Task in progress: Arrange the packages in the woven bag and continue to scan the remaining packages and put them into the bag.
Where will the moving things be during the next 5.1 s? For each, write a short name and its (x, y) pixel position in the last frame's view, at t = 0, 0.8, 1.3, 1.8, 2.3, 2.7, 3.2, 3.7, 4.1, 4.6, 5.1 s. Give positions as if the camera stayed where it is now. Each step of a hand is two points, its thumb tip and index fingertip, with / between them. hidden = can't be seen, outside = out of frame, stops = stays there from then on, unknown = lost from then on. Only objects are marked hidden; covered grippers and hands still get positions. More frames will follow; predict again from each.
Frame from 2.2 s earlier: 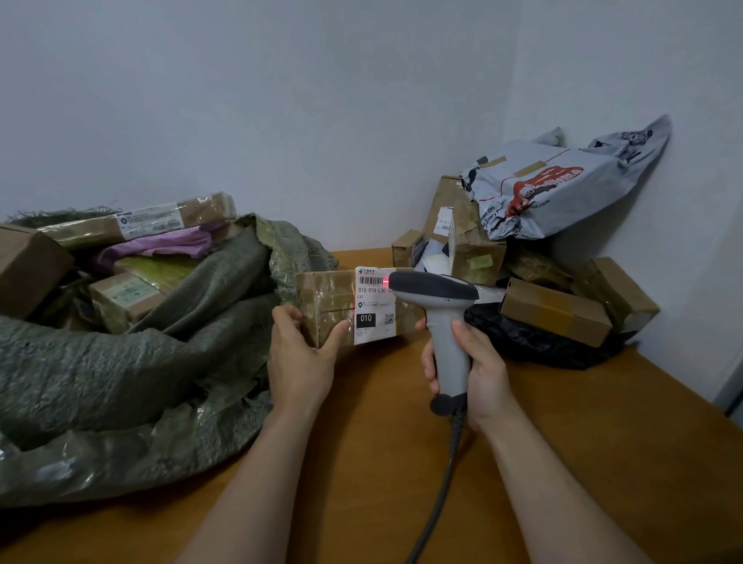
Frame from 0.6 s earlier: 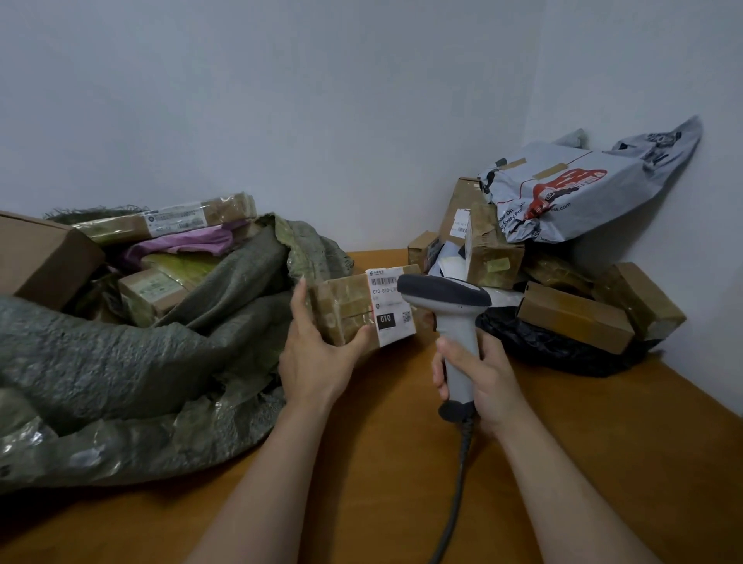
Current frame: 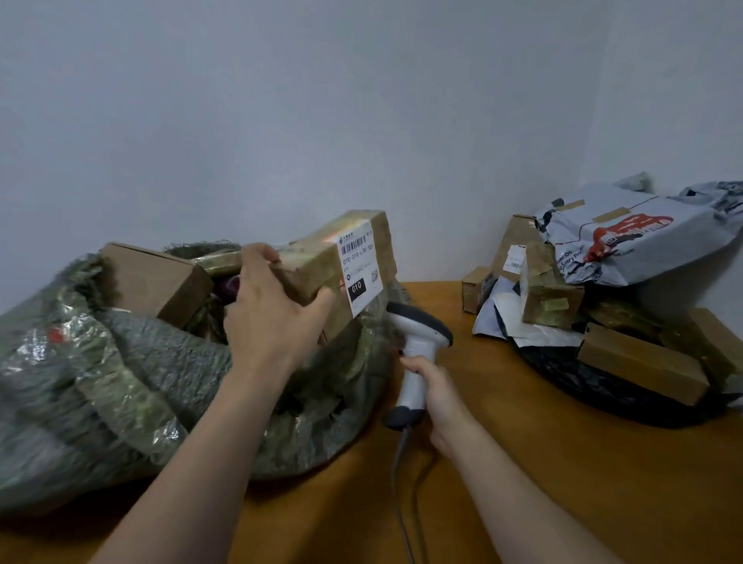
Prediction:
gray handheld barcode scanner: (417, 355) (449, 322) (444, 326) (467, 354) (529, 363) (526, 342) (530, 338) (546, 364) (546, 377) (533, 374) (520, 384)
taped cardboard box with 010 label: (337, 270) (327, 313) (356, 335) stops
small cardboard box with white and red label: (477, 288) (477, 288) (477, 288) (477, 288) (477, 288) (487, 283) (476, 277) (484, 326) (468, 362) (477, 348) (438, 341)
green woven bag: (174, 378) (143, 382) (144, 381) (193, 380) (262, 375) stops
left hand: (325, 289)/(278, 264) (326, 317)/(310, 279) (354, 334)/(318, 345) (417, 315)/(388, 307) (496, 307)/(473, 294) (490, 310)/(485, 283) (488, 299)/(480, 268) (476, 338)/(457, 287) (452, 353)/(436, 334) (472, 382)/(460, 336) (437, 360)/(406, 332)
right hand: (396, 362)/(397, 367) (426, 331)/(414, 320) (422, 340)/(421, 332) (445, 360)/(452, 361) (501, 363)/(510, 363) (503, 337)/(506, 331) (509, 334)/(507, 325) (501, 367)/(518, 351) (497, 387)/(515, 359) (489, 386)/(496, 372) (505, 383)/(487, 376)

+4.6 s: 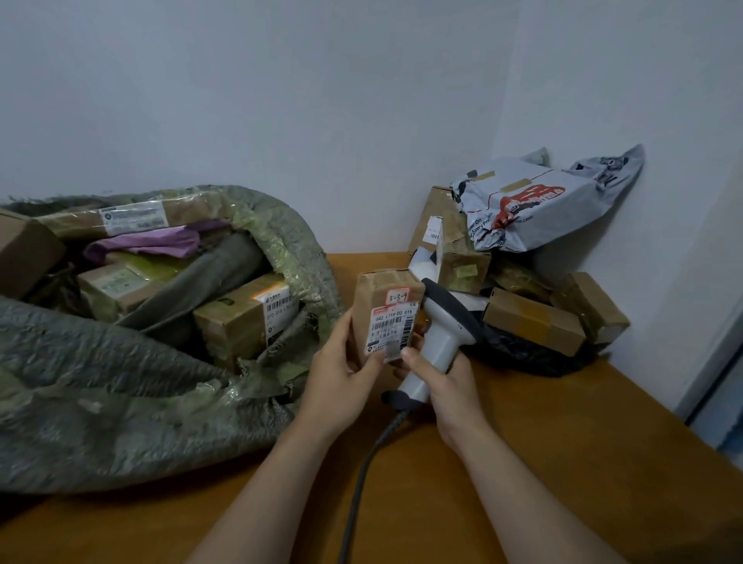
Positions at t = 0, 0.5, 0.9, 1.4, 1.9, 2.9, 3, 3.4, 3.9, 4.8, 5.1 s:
gray handheld barcode scanner: (441, 337) (427, 347) (425, 350) (424, 351) (422, 351) (426, 342) (422, 344) (417, 351) (416, 352) (439, 333) (441, 334)
small cardboard box with white and red label: (387, 314) (348, 309) (347, 313) (346, 314) (342, 311) (328, 331) (325, 325) (326, 325) (325, 322) (353, 321) (351, 328)
left hand: (381, 349)/(370, 303) (347, 329)/(315, 301) (345, 332)/(312, 303) (344, 333)/(314, 303) (333, 324)/(320, 319) (318, 317)/(292, 316) (315, 313)/(286, 325) (313, 320)/(293, 337) (311, 315)/(292, 333) (336, 311)/(324, 323) (376, 352)/(333, 316)
right hand: (398, 352)/(408, 338) (412, 348)/(397, 342) (427, 339)/(395, 353) (427, 339)/(393, 355) (424, 337)/(384, 346) (423, 334)/(392, 330) (418, 337)/(390, 338) (410, 345)/(386, 351) (410, 346)/(385, 353) (441, 328)/(405, 321) (443, 329)/(407, 320)

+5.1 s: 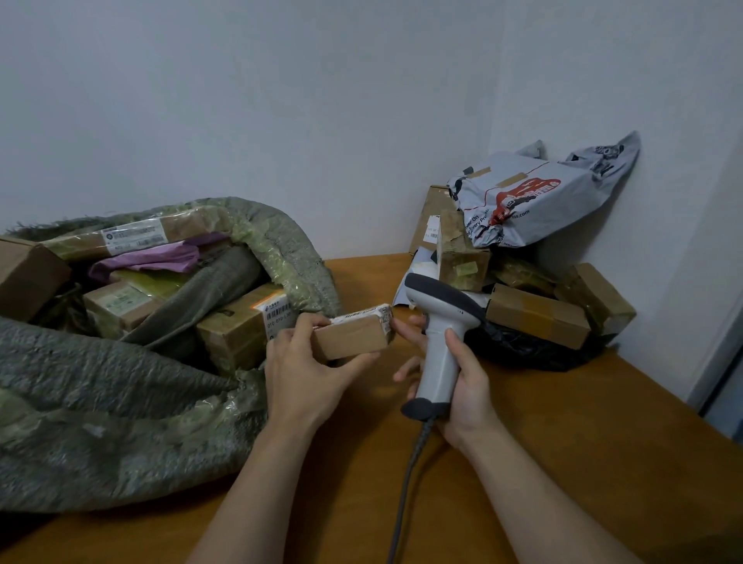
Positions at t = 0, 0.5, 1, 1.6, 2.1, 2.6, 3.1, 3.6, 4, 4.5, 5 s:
gray handheld barcode scanner: (442, 335) (441, 334) (442, 332) (431, 341) (426, 348) (424, 350) (408, 334) (313, 280) (339, 263) (353, 253) (365, 258)
small cardboard box with white and red label: (353, 333) (371, 373) (364, 346) (347, 302) (345, 313) (343, 314) (283, 259) (236, 271) (254, 269) (280, 271) (281, 266)
green woven bag: (130, 372) (130, 372) (130, 372) (130, 372) (130, 372) (130, 372) (130, 372) (130, 372) (75, 370) (85, 368) (102, 370)
left hand: (378, 355)/(335, 322) (374, 354)/(361, 366) (354, 336)/(336, 298) (332, 327)/(320, 285) (325, 333)/(319, 290) (323, 334)/(319, 290) (281, 282)/(237, 246) (212, 277)/(216, 214) (226, 283)/(237, 247) (284, 299)/(284, 272) (308, 293)/(292, 260)
right hand: (444, 330)/(408, 323) (442, 330)/(408, 326) (441, 326)/(408, 320) (436, 333)/(394, 340) (429, 336)/(394, 358) (429, 337)/(391, 359) (386, 345)/(366, 327) (287, 281)/(298, 283) (320, 268)/(317, 263) (333, 264)/(329, 251) (345, 266)/(342, 256)

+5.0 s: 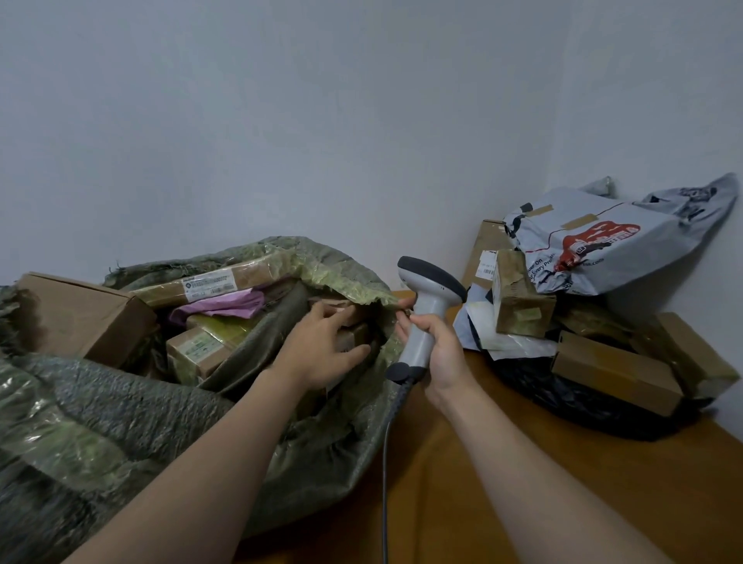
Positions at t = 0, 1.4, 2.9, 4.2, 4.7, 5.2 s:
gray handheld barcode scanner: (427, 310) (584, 365) (542, 431) (513, 424) stops
taped cardboard box with white and yellow label: (522, 300) (530, 300) (426, 378) (391, 373) stops
green woven bag: (174, 407) (194, 378) stops
left hand: (368, 343)/(350, 304) (546, 323)/(552, 288) (365, 390)/(402, 386) (403, 423)/(357, 389) (399, 421)/(355, 389) (394, 417)/(356, 387)
right hand: (407, 319)/(402, 306) (553, 361)/(562, 347) (509, 448)/(498, 407) (477, 417)/(469, 422) (474, 422)/(468, 432) (478, 420)/(457, 421)

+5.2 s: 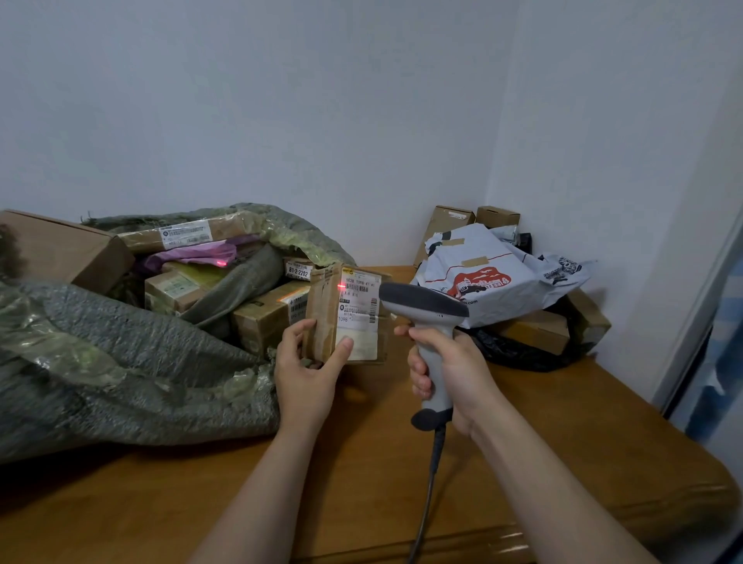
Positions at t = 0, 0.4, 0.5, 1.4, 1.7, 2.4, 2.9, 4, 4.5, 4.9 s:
gray handheld barcode scanner: (432, 337) (444, 360) (449, 362) (455, 360) (453, 360) (366, 320) (304, 300) (237, 328) (299, 315) (464, 319)
taped cardboard box with white and yellow label: (345, 314) (368, 339) (375, 342) (349, 310) (346, 311) (291, 304) (229, 284) hidden hidden (160, 365)
green woven bag: (157, 347) (157, 347) (157, 347) (157, 347) (157, 347) (157, 347) (126, 357) (151, 356) (137, 351) (174, 348)
left hand: (346, 340)/(316, 319) (348, 338)/(335, 324) (364, 346)/(343, 321) (345, 300)/(304, 272) (341, 302)/(301, 274) (213, 266)/(221, 283) (154, 411)/(118, 409) (160, 347)/(150, 350) (245, 368)/(231, 335) (404, 309)/(385, 289)
right hand: (407, 330)/(393, 335) (420, 352)/(411, 356) (425, 354)/(419, 361) (429, 353)/(432, 366) (428, 353)/(427, 368) (324, 303)/(333, 307) (246, 283)/(275, 289) (192, 341)/(223, 340) (247, 323)/(274, 316) (421, 311)/(431, 317)

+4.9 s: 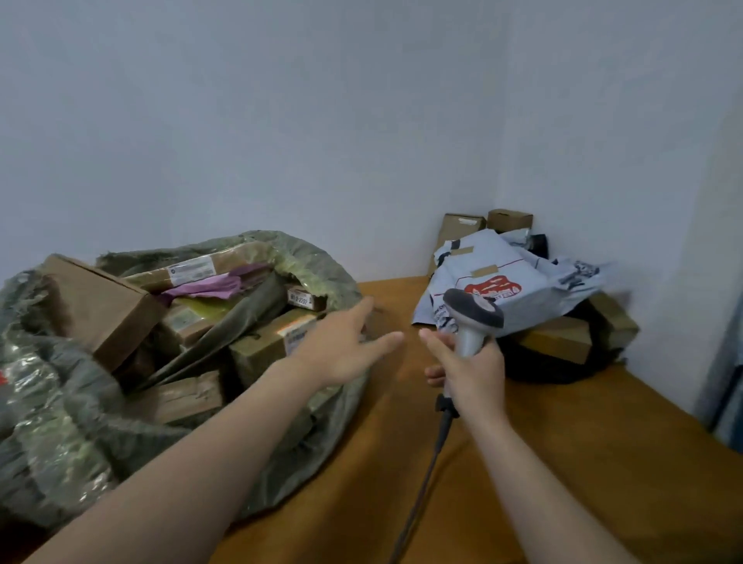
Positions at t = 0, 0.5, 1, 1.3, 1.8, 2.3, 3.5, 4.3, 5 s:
gray handheld barcode scanner: (469, 337) (565, 367) (564, 366) (545, 341) (530, 330) (522, 321) (478, 349) (475, 378) (490, 381)
gray plastic mailer with red logo: (502, 280) (508, 280) (497, 265) (444, 247) (418, 290) (432, 311) (390, 308) (385, 312) (374, 310)
left hand: (405, 331)/(387, 310) (517, 336)/(506, 276) (484, 310)/(467, 260) (428, 239)/(409, 199) (381, 246)/(354, 230) (393, 243)/(374, 224) (428, 377)/(347, 325) (420, 383)/(337, 331) (402, 363)/(333, 332)
right hand: (424, 331)/(436, 336) (525, 350)/(532, 363) (524, 353)/(530, 367) (495, 338)/(505, 341) (468, 330)/(517, 307) (472, 323)/(507, 304) (453, 360)/(453, 368) (443, 381)/(465, 408) (458, 383)/(460, 399)

